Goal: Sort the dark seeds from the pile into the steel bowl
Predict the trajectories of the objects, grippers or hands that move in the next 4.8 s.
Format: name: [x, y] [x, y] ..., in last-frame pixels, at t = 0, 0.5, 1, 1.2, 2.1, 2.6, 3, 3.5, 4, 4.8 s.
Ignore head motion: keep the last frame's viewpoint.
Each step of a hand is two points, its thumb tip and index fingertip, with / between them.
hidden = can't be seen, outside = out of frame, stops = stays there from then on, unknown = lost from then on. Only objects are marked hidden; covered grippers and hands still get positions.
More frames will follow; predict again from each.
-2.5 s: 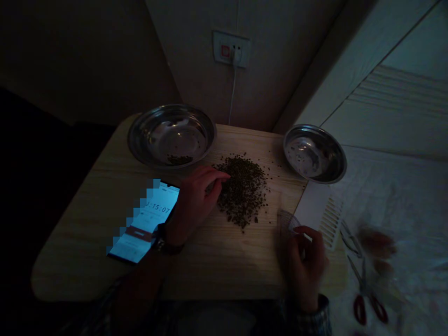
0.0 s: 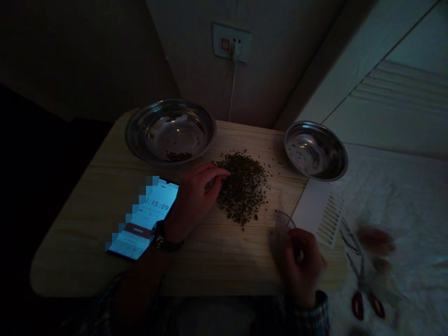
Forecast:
clear plastic protractor: [283, 223] [281, 221] [277, 223] [276, 222] [280, 223] [277, 222] [275, 220] [282, 217] [277, 217] [279, 221]
right hand: [287, 240]/[288, 236] [284, 238]/[285, 233] [283, 240]/[283, 235] [283, 241]/[282, 237] [286, 239]/[286, 236] [282, 239]/[283, 234] [280, 238]/[280, 232] [285, 235]/[287, 228] [281, 234]/[283, 225] [284, 238]/[286, 232]

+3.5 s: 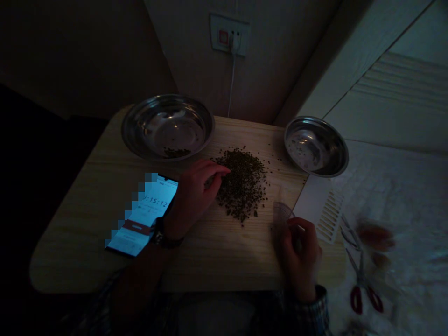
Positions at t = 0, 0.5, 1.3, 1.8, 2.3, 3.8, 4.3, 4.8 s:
clear plastic protractor: [282, 214] [277, 213] [279, 217] [281, 219] [278, 217] [253, 194] [274, 195] [275, 200]
left hand: [220, 174]/[230, 173] [221, 175]/[231, 173] [220, 174]/[230, 172] [220, 174]/[231, 172] [221, 174]/[231, 173] [231, 187]/[239, 173] [237, 198]/[246, 179] [238, 197]/[247, 183]
right hand: [285, 231]/[287, 224] [280, 230]/[283, 222] [284, 234]/[285, 228] [286, 235]/[288, 230] [279, 235]/[278, 231] [253, 207]/[255, 203] [273, 209]/[278, 204] [277, 212]/[279, 207]

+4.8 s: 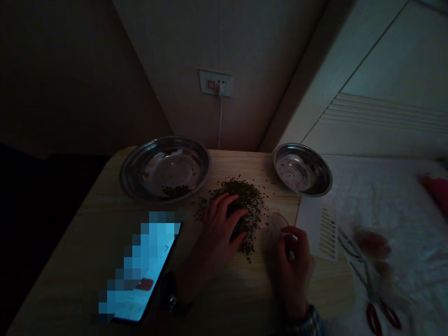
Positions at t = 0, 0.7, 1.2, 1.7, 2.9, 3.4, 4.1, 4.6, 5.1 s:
clear plastic protractor: [277, 226] [267, 223] [274, 222] [268, 222] [277, 223] [271, 220] [259, 217] [273, 212] [270, 209]
left hand: [241, 228]/[248, 212] [240, 227]/[244, 206] [240, 224]/[245, 210] [239, 222]/[244, 215] [238, 218]/[241, 198] [230, 211]/[225, 188] [244, 220]/[240, 195] [228, 205]/[222, 185] [232, 206]/[227, 186]
right hand: [280, 238]/[282, 232] [269, 236]/[268, 229] [276, 234]/[277, 229] [270, 236]/[270, 228] [278, 234]/[286, 221] [269, 231]/[275, 214] [256, 229]/[260, 210] [274, 222]/[279, 205] [270, 219]/[273, 202]

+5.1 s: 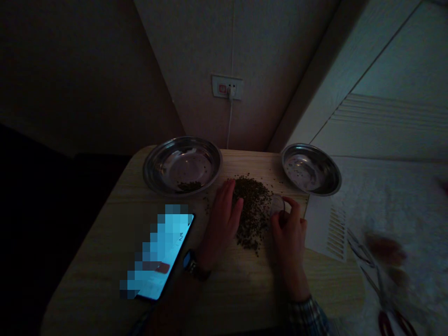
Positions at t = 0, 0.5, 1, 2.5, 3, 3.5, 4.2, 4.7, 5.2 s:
clear plastic protractor: [277, 205] [314, 223] [321, 236] [274, 236] [276, 237] [276, 239] [277, 242] [275, 246] [278, 246]
left hand: [241, 201]/[237, 182] [276, 242]/[272, 207] [288, 283]/[286, 285] [257, 226]/[264, 208] [264, 237]/[270, 210] [263, 237]/[269, 211] [270, 239]/[270, 210] [262, 234]/[267, 207] [266, 237]/[268, 208]
right hand: [277, 215]/[280, 199] [314, 234]/[322, 219] [324, 248]/[333, 234] [275, 249]/[281, 231] [277, 249]/[282, 232] [278, 253]/[282, 235] [279, 255]/[284, 237] [279, 262]/[281, 243] [282, 261]/[284, 242]

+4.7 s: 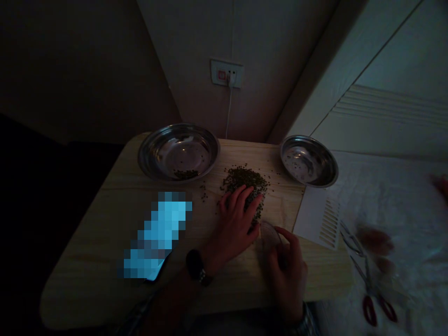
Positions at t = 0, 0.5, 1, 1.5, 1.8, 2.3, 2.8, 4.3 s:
clear plastic protractor: [270, 234] [272, 234] [269, 235] [268, 236] [272, 234] [272, 234] [275, 233] [282, 232]
left hand: [257, 222]/[263, 196] [261, 225]/[264, 198] [253, 223]/[265, 198] [258, 224]/[265, 199] [257, 224]/[265, 199] [257, 233]/[269, 202] [267, 241]/[271, 204] [263, 235]/[275, 206]
right hand: [272, 248]/[275, 231] [275, 248]/[279, 230] [273, 249]/[275, 231] [271, 249]/[273, 231] [274, 248]/[277, 228] [275, 248]/[278, 229] [279, 247]/[282, 230] [285, 245]/[290, 228]

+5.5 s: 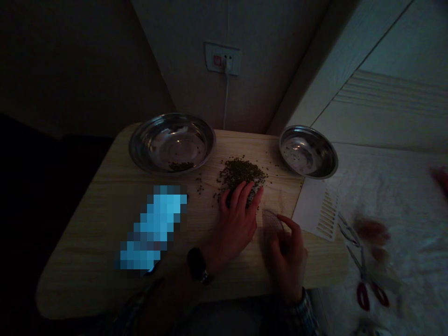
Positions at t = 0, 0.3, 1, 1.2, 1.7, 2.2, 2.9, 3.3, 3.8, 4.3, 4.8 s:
clear plastic protractor: [272, 223] [270, 223] [267, 222] [268, 222] [277, 220] [276, 221] [278, 213] [275, 209] [267, 207] [266, 204] [273, 203]
left hand: [254, 214]/[263, 190] [253, 214]/[262, 190] [254, 213]/[262, 190] [254, 213]/[262, 191] [253, 214]/[261, 190] [256, 212]/[260, 189] [229, 190]/[233, 178] [237, 193]/[240, 185] [248, 204]/[253, 187] [244, 201]/[249, 186] [243, 200]/[248, 189]
right hand: [273, 236]/[277, 218] [272, 236]/[276, 217] [270, 234]/[274, 215] [270, 234]/[274, 216] [277, 232]/[283, 216] [276, 232]/[282, 216] [280, 225]/[288, 209] [278, 221]/[285, 205] [268, 216]/[271, 201] [268, 213]/[272, 199] [273, 212]/[278, 200]

